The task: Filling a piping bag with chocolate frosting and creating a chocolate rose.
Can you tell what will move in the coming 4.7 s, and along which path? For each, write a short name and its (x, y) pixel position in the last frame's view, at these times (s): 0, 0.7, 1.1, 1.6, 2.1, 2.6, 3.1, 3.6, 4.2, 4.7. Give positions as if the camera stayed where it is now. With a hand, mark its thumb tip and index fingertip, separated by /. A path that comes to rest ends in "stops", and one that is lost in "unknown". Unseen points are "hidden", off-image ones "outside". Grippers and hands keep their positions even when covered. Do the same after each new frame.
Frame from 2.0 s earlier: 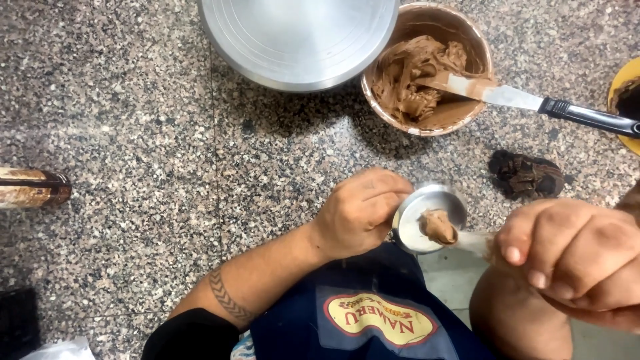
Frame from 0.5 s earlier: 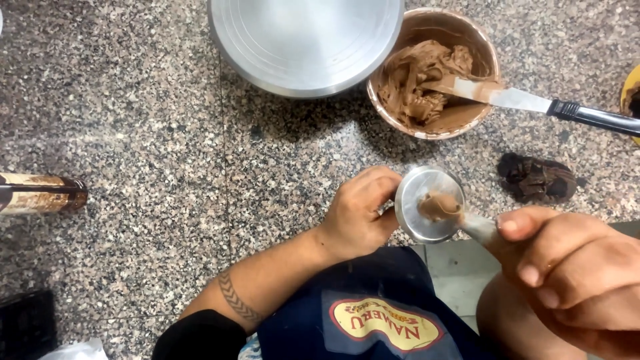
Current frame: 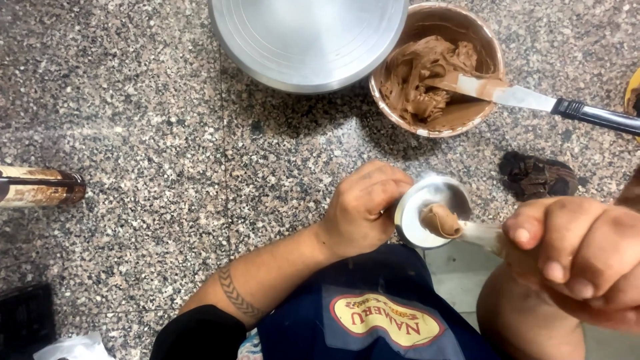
metal flower nail with chocolate rose: (433, 212) (431, 223) (433, 220) (434, 230) (430, 211) (434, 230) (432, 215) (436, 228) (436, 215) (441, 231)
piping bag of chocolate frosting: (550, 260) (568, 190) (547, 274) (588, 209) (549, 278) (594, 243) (564, 269) (584, 260) (570, 265) (587, 266)
left hand: (405, 201)/(410, 192) (409, 218)/(413, 203) (407, 212)/(411, 200) (409, 219)/(415, 211) (407, 213)/(415, 196) (412, 224)/(413, 214) (410, 218)/(419, 204) (414, 222)/(424, 213) (412, 220)/(428, 209) (413, 224)/(430, 216)
right hand: outside/(588, 306) outside/(607, 251) outside/(580, 322) outside/(619, 283) outside/(587, 322) outside/(622, 304) outside/(602, 312) outside/(615, 322) outside/(605, 321) outside/(620, 322)

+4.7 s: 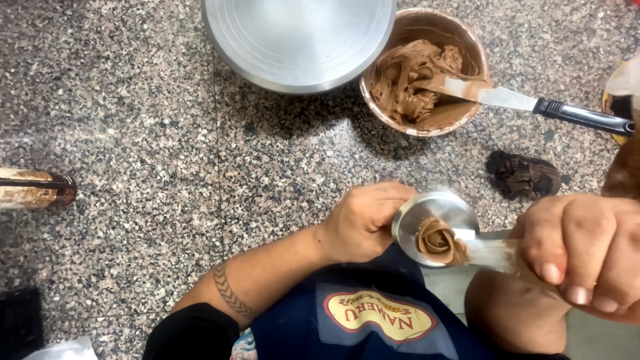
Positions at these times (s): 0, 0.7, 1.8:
piping bag of chocolate frosting: (575, 255) (547, 269) (581, 237)
left hand: (408, 223)/(423, 214) (408, 223)/(428, 209) (424, 251)/(434, 222)
right hand: outside/(609, 308) outside/(590, 325) (639, 303)/(607, 312)

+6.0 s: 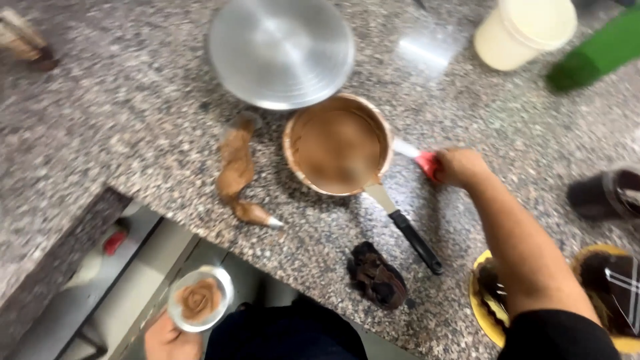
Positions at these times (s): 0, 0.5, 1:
metal flower nail with chocolate rose: (200, 298) (211, 269) (135, 308)
red-handled scissors: (424, 160) (429, 207) (437, 274)
left hand: (200, 309)/(197, 292) (201, 287)/(201, 273) (128, 321)/(125, 311)

